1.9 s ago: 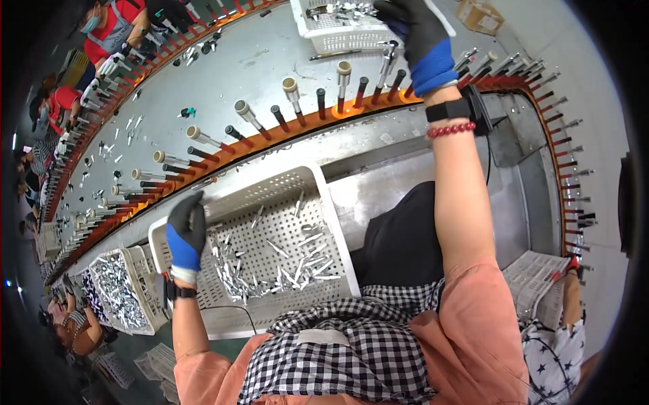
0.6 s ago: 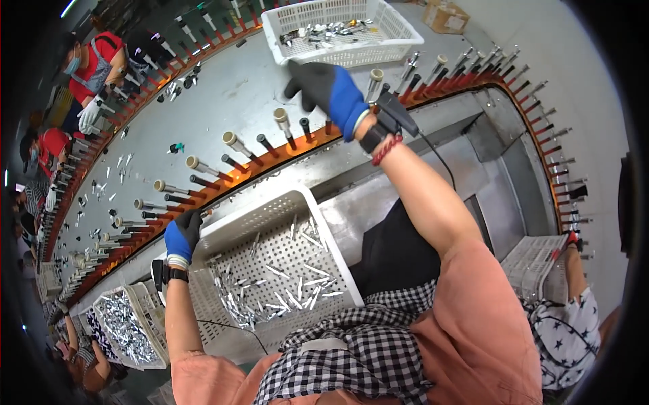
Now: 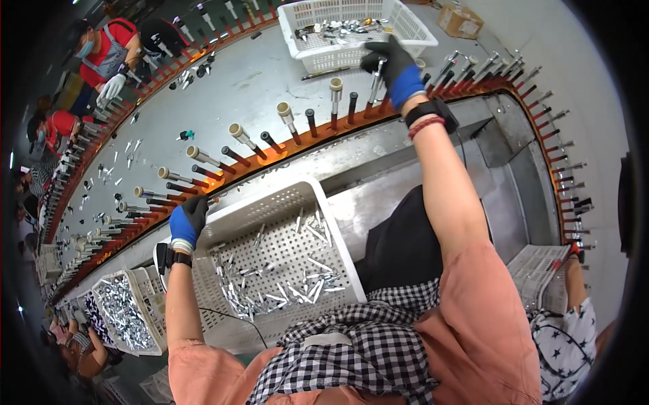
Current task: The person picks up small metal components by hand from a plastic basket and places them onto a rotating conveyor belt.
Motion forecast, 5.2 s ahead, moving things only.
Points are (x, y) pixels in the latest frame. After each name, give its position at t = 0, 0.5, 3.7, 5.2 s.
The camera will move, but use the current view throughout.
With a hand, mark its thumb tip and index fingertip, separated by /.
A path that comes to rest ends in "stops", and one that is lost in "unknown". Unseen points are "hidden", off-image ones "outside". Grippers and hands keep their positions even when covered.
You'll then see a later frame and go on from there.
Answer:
left hand: (202, 201)/(202, 199) (195, 209)/(195, 207) (188, 203)/(185, 204) (190, 211)/(189, 208)
right hand: (384, 39)/(362, 44) (406, 19)/(394, 7) unknown

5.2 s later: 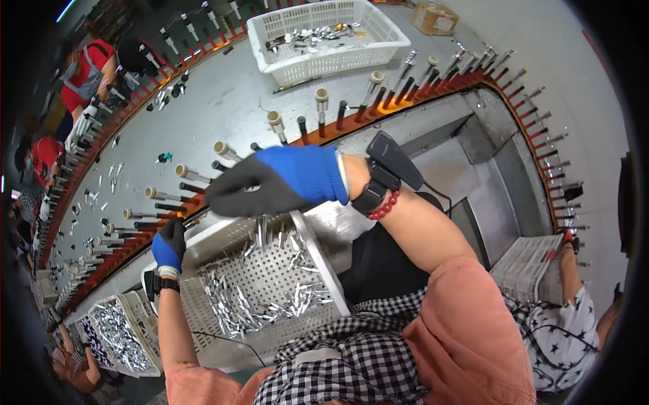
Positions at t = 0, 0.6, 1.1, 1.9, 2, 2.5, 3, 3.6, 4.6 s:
right hand: (239, 178)/(223, 166) (270, 103)/(259, 113) (393, 42)/(378, 46) (411, 44)/(398, 47) (372, 45)/(365, 64) (260, 149)/(267, 152) (406, 43)/(391, 43) (424, 35)/(415, 28) (252, 197)/(244, 189)

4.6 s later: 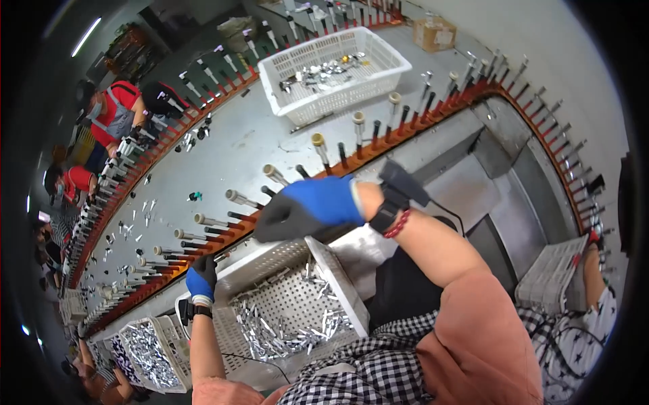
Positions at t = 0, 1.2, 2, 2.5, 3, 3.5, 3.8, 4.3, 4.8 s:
left hand: (209, 258)/(210, 256) (217, 252)/(215, 250) (213, 250)/(215, 251) (217, 246)/(218, 251) (226, 238)/(230, 234) (292, 95)/(306, 96) (290, 131)/(308, 158) (314, 111)/(314, 96) (315, 258)/(317, 253)
right hand: (270, 235)/(264, 228) (450, 73)/(446, 62) (297, 205)/(297, 195) (321, 286)/(309, 271) (340, 338)/(338, 323) (347, 342)/(345, 325) (366, 342)/(364, 324) (356, 338)/(349, 326) (356, 337)/(346, 321)

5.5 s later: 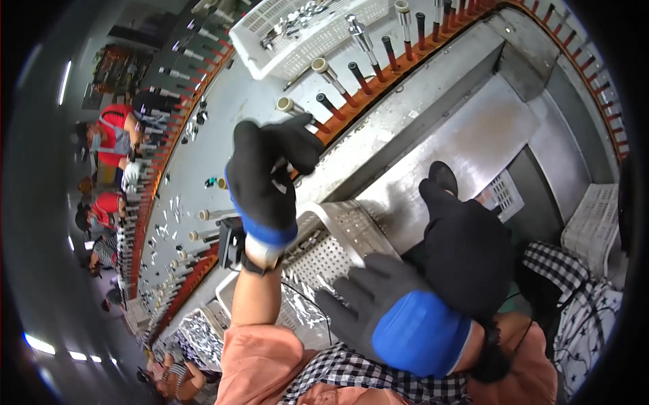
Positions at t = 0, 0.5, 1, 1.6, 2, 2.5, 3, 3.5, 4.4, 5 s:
chrome cylindrical clip holder: (280, 180) (328, 268) (375, 228) (368, 240) (377, 231) (362, 239) (322, 264) hidden hidden hidden
left hand: (250, 141)/(303, 146) (271, 286)/(343, 245) (240, 79)/(279, 76) (260, 154)/(262, 170) (219, 124)/(230, 102) (306, 245)/(314, 227) (328, 289)/(306, 256) (220, 298)/(220, 291) (190, 152)/(210, 135) (234, 233)/(245, 243)
right hand: (352, 320)/(337, 297) (343, 282)/(352, 272) (367, 245)/(365, 237) (358, 246)/(351, 230) (358, 245)/(354, 233) (346, 253)/(345, 240) (335, 280)/(319, 266) (341, 274)/(337, 264) (332, 284)/(326, 276) (321, 267)/(313, 257)

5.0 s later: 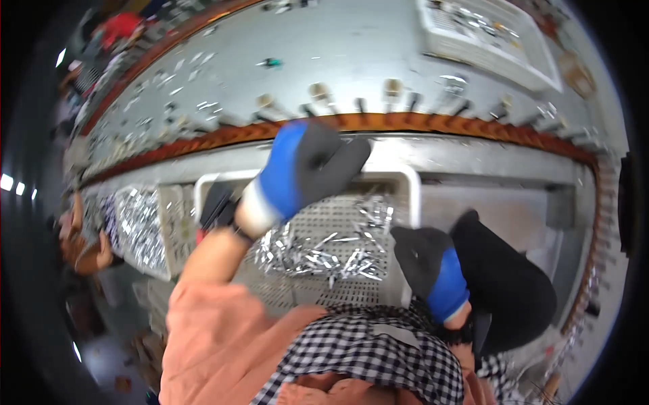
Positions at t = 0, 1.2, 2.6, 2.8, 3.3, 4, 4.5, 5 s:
bunch of small silver clips: hidden hidden hidden hidden hidden (538, 100) (372, 205) hidden
left hand: (363, 149)/(354, 166) (304, 146)/(307, 144) (309, 138)/(302, 138) (325, 140)/(320, 138) (329, 134)/(319, 141) (311, 137)/(305, 138) (315, 140)/(308, 141) (318, 133)/(306, 136)
right hand: (403, 244)/(403, 229) (320, 160)/(328, 147) (458, 69)/(444, 84) (487, 94)/(465, 94) (532, 72)/(529, 57) (572, 111)/(565, 89) (356, 206)/(353, 176) (391, 216)/(387, 195)

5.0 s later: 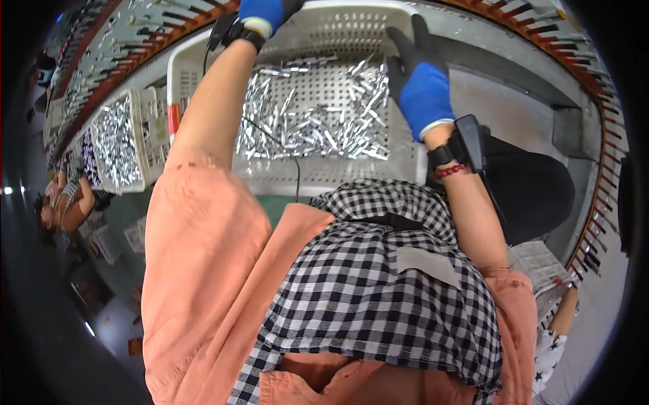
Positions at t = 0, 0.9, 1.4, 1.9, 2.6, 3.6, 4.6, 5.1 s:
white perforated plastic basket with red tag: (302, 106) (322, 115) (387, 95) (387, 113) (404, 113) (397, 105) (392, 93) (401, 102)
left hand: outside (192, 134)/(206, 132) (246, 121)/(255, 109) outside outside outside unknown
right hand: (396, 55)/(389, 27) (426, 72)/(435, 52) (511, 88)/(517, 82) (515, 118)/(518, 111) (523, 118)/(527, 112) (517, 119)/(525, 114) (512, 111)/(518, 108) (511, 115)/(518, 110)

